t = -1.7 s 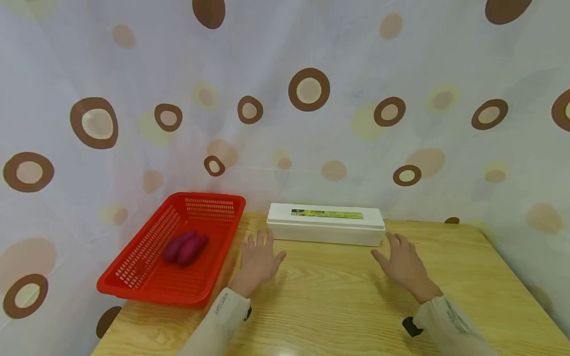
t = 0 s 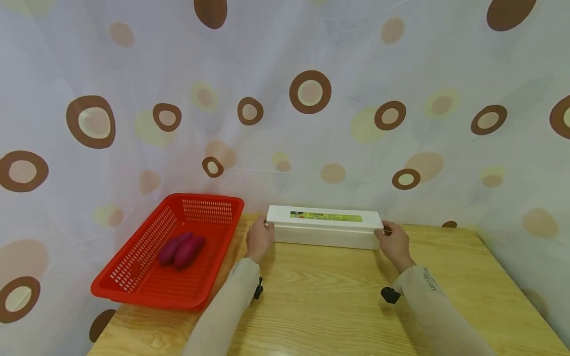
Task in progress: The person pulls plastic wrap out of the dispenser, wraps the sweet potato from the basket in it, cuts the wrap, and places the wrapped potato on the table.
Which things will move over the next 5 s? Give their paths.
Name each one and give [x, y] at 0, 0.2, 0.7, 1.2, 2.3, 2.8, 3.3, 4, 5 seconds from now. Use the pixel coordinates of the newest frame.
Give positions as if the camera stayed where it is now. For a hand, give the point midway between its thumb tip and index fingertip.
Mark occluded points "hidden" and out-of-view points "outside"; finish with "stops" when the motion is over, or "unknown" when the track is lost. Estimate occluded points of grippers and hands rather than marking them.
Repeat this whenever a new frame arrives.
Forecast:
left hand: [277, 219] [278, 216] [276, 208] [277, 203] [280, 203] [281, 205] [281, 207] [294, 215] [302, 218]
right hand: [382, 223] [382, 221] [385, 214] [387, 206] [380, 203] [377, 205] [376, 210] [349, 220] [351, 218]

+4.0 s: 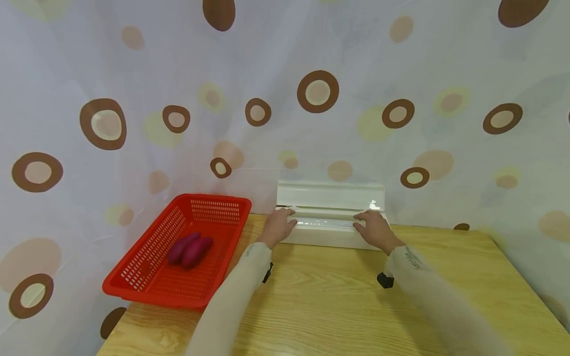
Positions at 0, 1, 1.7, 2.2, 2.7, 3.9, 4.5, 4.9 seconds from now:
left hand: [302, 215] [309, 217] [315, 214] [314, 214] [313, 214] [301, 206] [301, 202] [298, 198]
right hand: [357, 219] [359, 218] [358, 215] [359, 212] [359, 207] [362, 208] [369, 211] [368, 204]

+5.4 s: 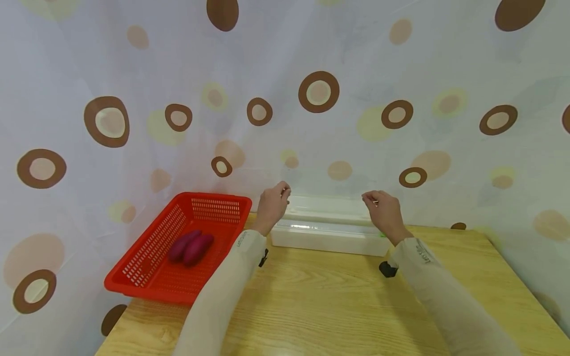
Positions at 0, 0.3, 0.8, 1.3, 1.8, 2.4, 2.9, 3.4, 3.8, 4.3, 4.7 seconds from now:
clear plastic wrap sheet: [328, 208] [327, 206] [331, 209] [332, 208] [333, 208] [333, 206] [332, 203] [332, 205] [332, 211] [332, 221] [330, 237]
left hand: [297, 191] [297, 188] [298, 189] [298, 187] [295, 189] [294, 186] [292, 183] [289, 187] [286, 194] [282, 213] [279, 236]
right hand: [366, 196] [367, 195] [377, 203] [380, 198] [382, 197] [383, 192] [386, 189] [389, 192] [392, 200] [396, 220] [393, 238]

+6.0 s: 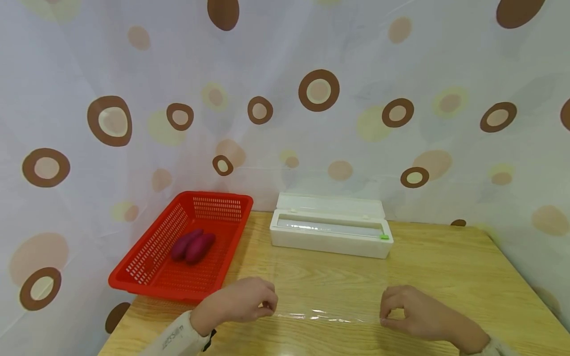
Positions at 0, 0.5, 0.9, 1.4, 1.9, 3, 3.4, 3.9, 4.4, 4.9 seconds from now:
purple sweet potato: [200, 247] [200, 247] [200, 247] [200, 247] [200, 247] [201, 247] [201, 246] [204, 249] [207, 247] [214, 229]
left hand: [278, 309] [276, 316] [275, 315] [277, 323] [280, 318] [221, 231] [218, 232] [220, 244] [224, 243] [228, 226]
right hand: [383, 318] [376, 333] [373, 334] [372, 328] stops

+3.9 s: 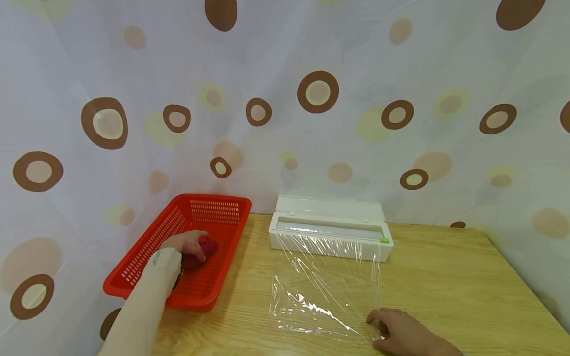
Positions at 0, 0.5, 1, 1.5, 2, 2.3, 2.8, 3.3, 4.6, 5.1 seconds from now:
clear plastic wrap sheet: [326, 290] [326, 290] [326, 290] [326, 290] [326, 290] [326, 290] [326, 290] [326, 290] [329, 282] [328, 277]
purple sweet potato: [202, 252] [205, 250] [212, 233] [225, 222] [273, 254] [304, 286] [329, 300] [331, 306] [329, 301] [328, 299]
left hand: [218, 247] [222, 247] [226, 229] [238, 221] [280, 249] [305, 285] [326, 307] [328, 323] [333, 310] [331, 308]
right hand: [371, 327] [371, 327] [371, 328] [370, 328] [371, 328] [371, 328] [371, 328] [371, 329] [370, 331] [369, 311]

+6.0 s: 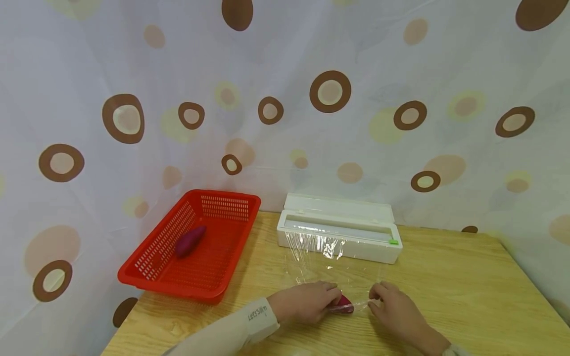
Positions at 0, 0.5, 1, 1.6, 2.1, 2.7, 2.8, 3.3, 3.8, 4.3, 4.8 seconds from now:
clear plastic wrap sheet: [336, 272] [335, 269] [336, 265] [337, 264] [336, 262] [336, 259] [336, 259] [336, 255] [336, 254] stops
purple sweet potato: [335, 302] [335, 299] [331, 294] [328, 291] [329, 285] [330, 285] [330, 284] [328, 278] [329, 275] [330, 270] [331, 266]
left hand: [336, 302] [333, 295] [333, 286] [331, 276] [326, 293] [326, 276] [326, 275] [324, 270] [324, 264] [323, 264] [328, 261]
right hand: [373, 297] [361, 293] [339, 293] [339, 284] [339, 280] [340, 275] [341, 274] [342, 269] [341, 274] [343, 265] [345, 260]

